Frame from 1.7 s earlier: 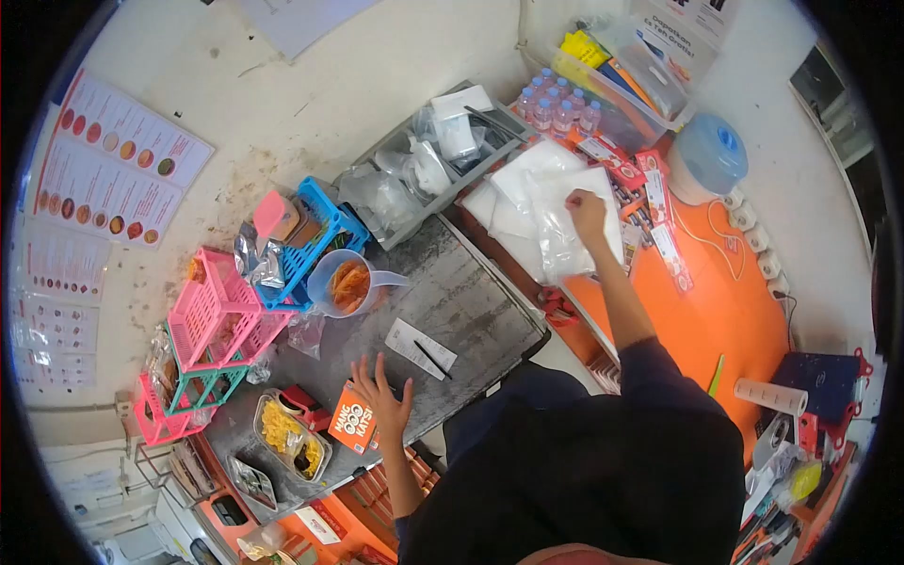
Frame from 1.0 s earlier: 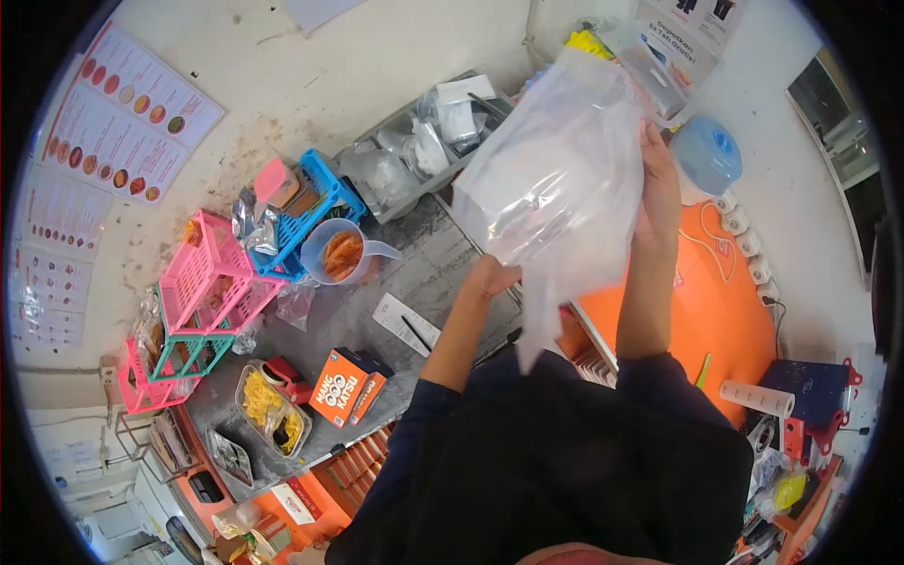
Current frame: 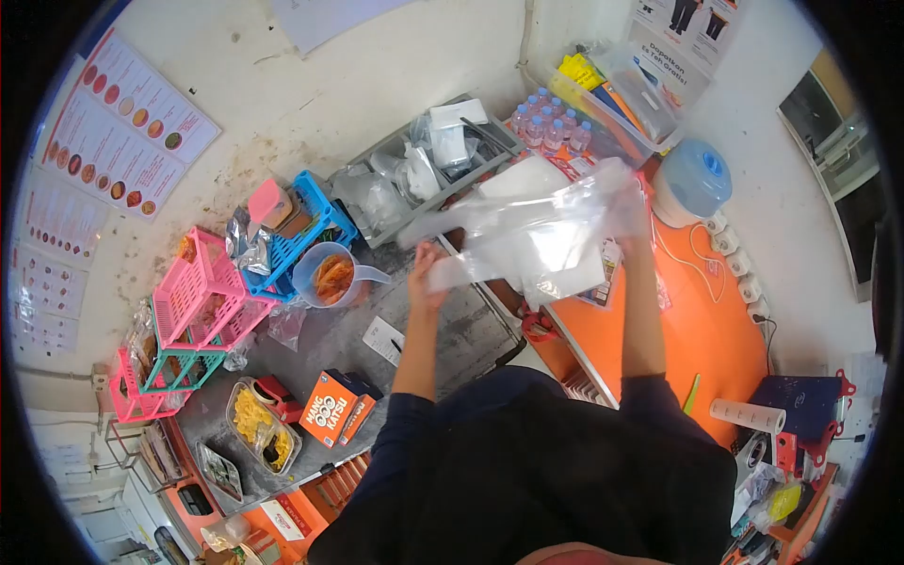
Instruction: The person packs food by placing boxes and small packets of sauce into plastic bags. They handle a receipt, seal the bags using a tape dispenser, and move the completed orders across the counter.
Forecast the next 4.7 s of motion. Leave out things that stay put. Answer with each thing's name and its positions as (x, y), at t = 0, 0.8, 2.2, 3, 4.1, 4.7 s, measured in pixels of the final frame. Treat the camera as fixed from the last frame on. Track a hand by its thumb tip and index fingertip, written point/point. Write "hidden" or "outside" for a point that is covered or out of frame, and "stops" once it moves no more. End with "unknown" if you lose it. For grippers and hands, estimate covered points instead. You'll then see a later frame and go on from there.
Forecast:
translucent plastic carrier bag: (487, 247) (547, 219) (445, 341) (431, 404) (454, 352) (453, 361)
clear pack of white plastic bags: (558, 233) (591, 216) (552, 228) stops
orange Mang Katsu box: (328, 407) (328, 407) (328, 407) (328, 407) (321, 415) (462, 355)
left hand: (429, 256)/(432, 235) (526, 200)/(536, 201) (395, 345)/(393, 334) (423, 466)/(424, 439) (437, 384)/(424, 366) (416, 401)/(390, 362)
right hand: (624, 188)/(613, 175) (642, 162)/(634, 156) (481, 304)/(464, 293) (484, 382)/(457, 351) (346, 418)/(295, 426) (473, 371)/(438, 349)

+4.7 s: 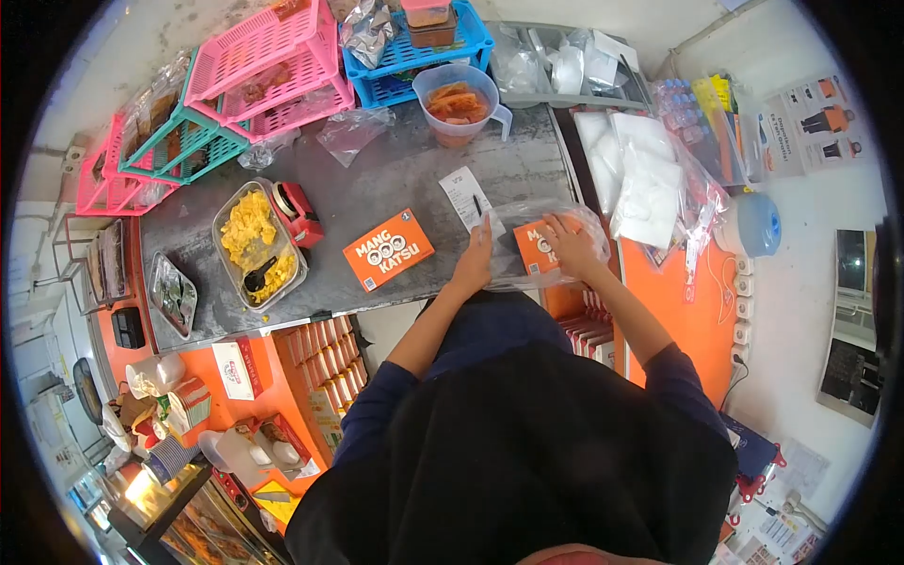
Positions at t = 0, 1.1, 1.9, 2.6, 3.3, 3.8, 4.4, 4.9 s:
translucent plastic carrier bag: (548, 243) (543, 252) (567, 209) (540, 225) (568, 215) (570, 228) (603, 210) (565, 213)
orange Mang Katsu box: (387, 250) (456, 265) (555, 225) stops
black plastic spoons: hidden hidden hidden (618, 98) (660, 98) (543, 228) stops
left hand: (486, 268)/(488, 214) (480, 278)/(476, 241) (509, 261)/(512, 209) (508, 259)/(488, 213) (539, 264)/(522, 203) (534, 257)/(534, 197) (593, 224)/(586, 175) (548, 257)/(524, 216)
right hand: (552, 263)/(537, 225) (479, 297)/(440, 234) (642, 130)/(630, 125) (616, 85)/(623, 91) (662, 108)/(662, 108) (582, 227)/(566, 215) (617, 249)/(613, 231) (588, 240)/(593, 197)

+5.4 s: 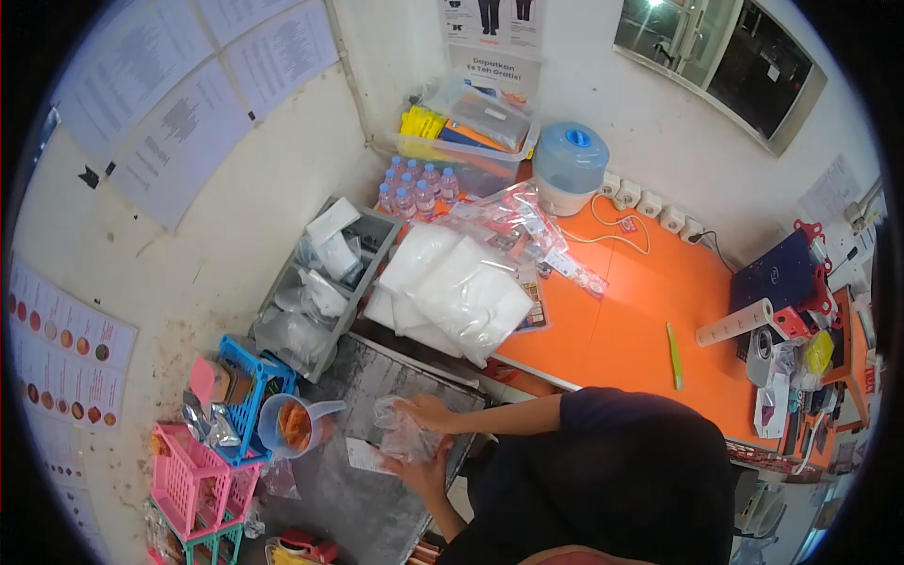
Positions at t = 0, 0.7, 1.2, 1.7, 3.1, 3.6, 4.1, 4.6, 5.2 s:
translucent plastic carrier bag: (410, 431) (412, 432) (419, 412) (387, 374) (372, 388) (373, 394) (379, 391) (387, 381) (387, 387)
orange Mang Katsu box: (415, 441) (418, 423) (434, 414) (384, 374) (380, 392) (391, 393) stops
left hand: (430, 441)/(388, 439) (447, 447)/(419, 445) (412, 417)/(406, 399) (401, 369)/(400, 363) (367, 381)/(365, 381) (358, 383)/(359, 388) (361, 382)/(366, 388) (371, 378)/(367, 387) (368, 383)/(359, 389)
right hand: (398, 411)/(402, 413) (392, 485)/(361, 458) (369, 443)/(359, 454) (458, 369)/(460, 380) (282, 333)/(282, 334) (293, 305)/(294, 305) (381, 373)/(376, 366) (376, 376)/(367, 352) (376, 390)/(367, 366)

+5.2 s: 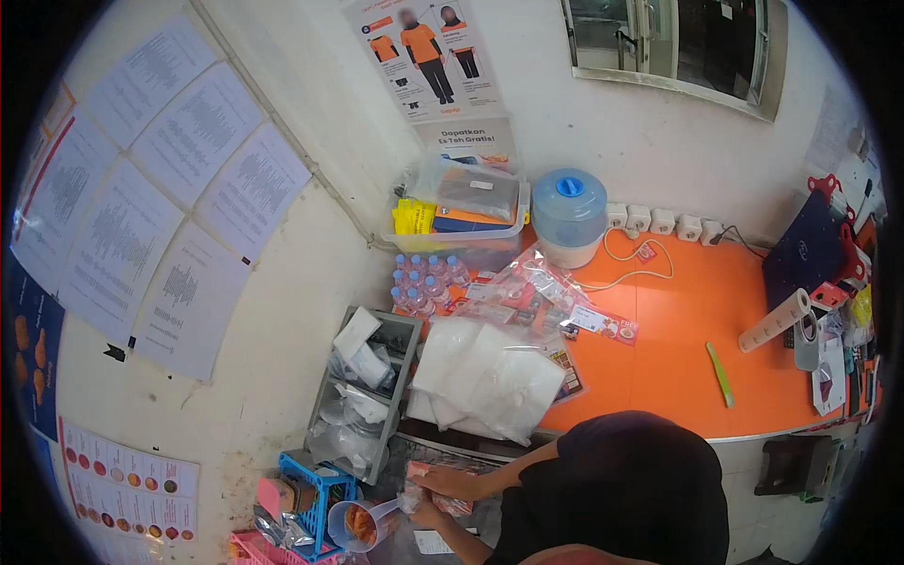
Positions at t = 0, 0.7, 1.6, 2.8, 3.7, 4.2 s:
white paper receipt: (432, 541) (432, 541) (432, 541) (445, 540) outside outside
left hand: (418, 485)/(412, 490) (428, 487)/(427, 485) (421, 490)/(417, 483) (438, 538)/(426, 557) outside outside
right hand: (425, 493)/(412, 474) (420, 481)/(418, 462) (417, 479)/(406, 462) (452, 468)/(449, 463) outside outside

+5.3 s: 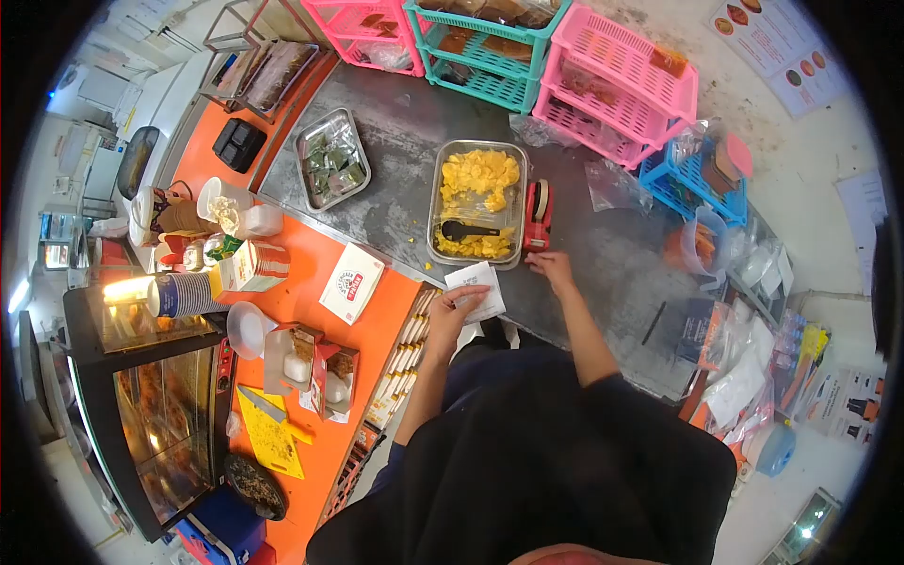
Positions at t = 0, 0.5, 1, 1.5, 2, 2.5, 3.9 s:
translucent plastic carrier bag: (709, 333) (709, 333) (709, 333) (709, 333) (709, 333) (709, 333) (748, 437)
orange Mang Katsu box: (713, 335) (713, 335) (713, 335) (713, 335) (713, 335) (713, 335) (745, 428)
white paper receipt: (476, 291) (508, 310) (499, 319) (481, 288) (671, 295) (740, 312) hidden
left hand: (485, 303)/(487, 290) (513, 317)/(517, 305) (504, 328)/(508, 312) (490, 303)/(488, 279) (675, 286)/(676, 270) (734, 303)/(738, 290) (710, 283)/(721, 272)
right hand: (532, 257)/(535, 254) (520, 272)/(524, 255) (529, 233)/(528, 236) (536, 267)/(529, 274) (665, 321)/(652, 333) (739, 308)/(737, 320) (746, 467)/(743, 459)

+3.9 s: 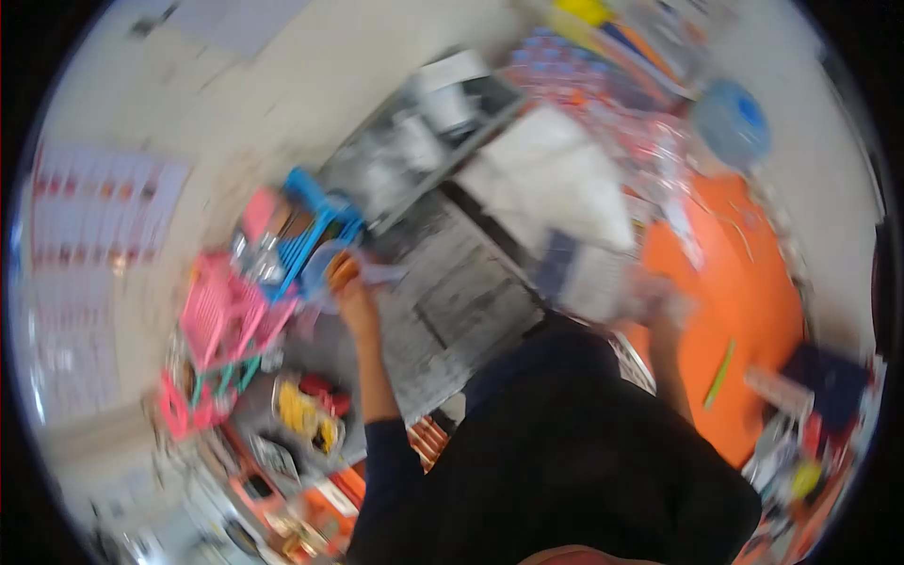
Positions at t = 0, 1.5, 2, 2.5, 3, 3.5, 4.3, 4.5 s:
translucent plastic carrier bag: (605, 282) (715, 301) stops
orange Mang Katsu box: (590, 278) (701, 303) stops
clear plastic measuring jug: (336, 275) (372, 327) (362, 336) stops
bunch of orange sauce packets: (342, 271) (373, 328) (373, 328) (366, 334) (365, 326) (364, 329) (379, 327) (391, 319)
left hand: (372, 287)/(359, 273) (389, 311)/(386, 312) (354, 336)/(353, 332) (334, 329)/(335, 327) (361, 340)/(349, 314) (354, 339)/(335, 313) (375, 339)/(378, 332) (372, 335)/(374, 333)
right hand: (657, 306)/(645, 298) (600, 277)/(600, 263) (512, 282)/(505, 270) (369, 342)/(345, 322) (360, 336)/(337, 308) (361, 345)/(329, 321) (373, 331)/(344, 324) (411, 341)/(383, 323)

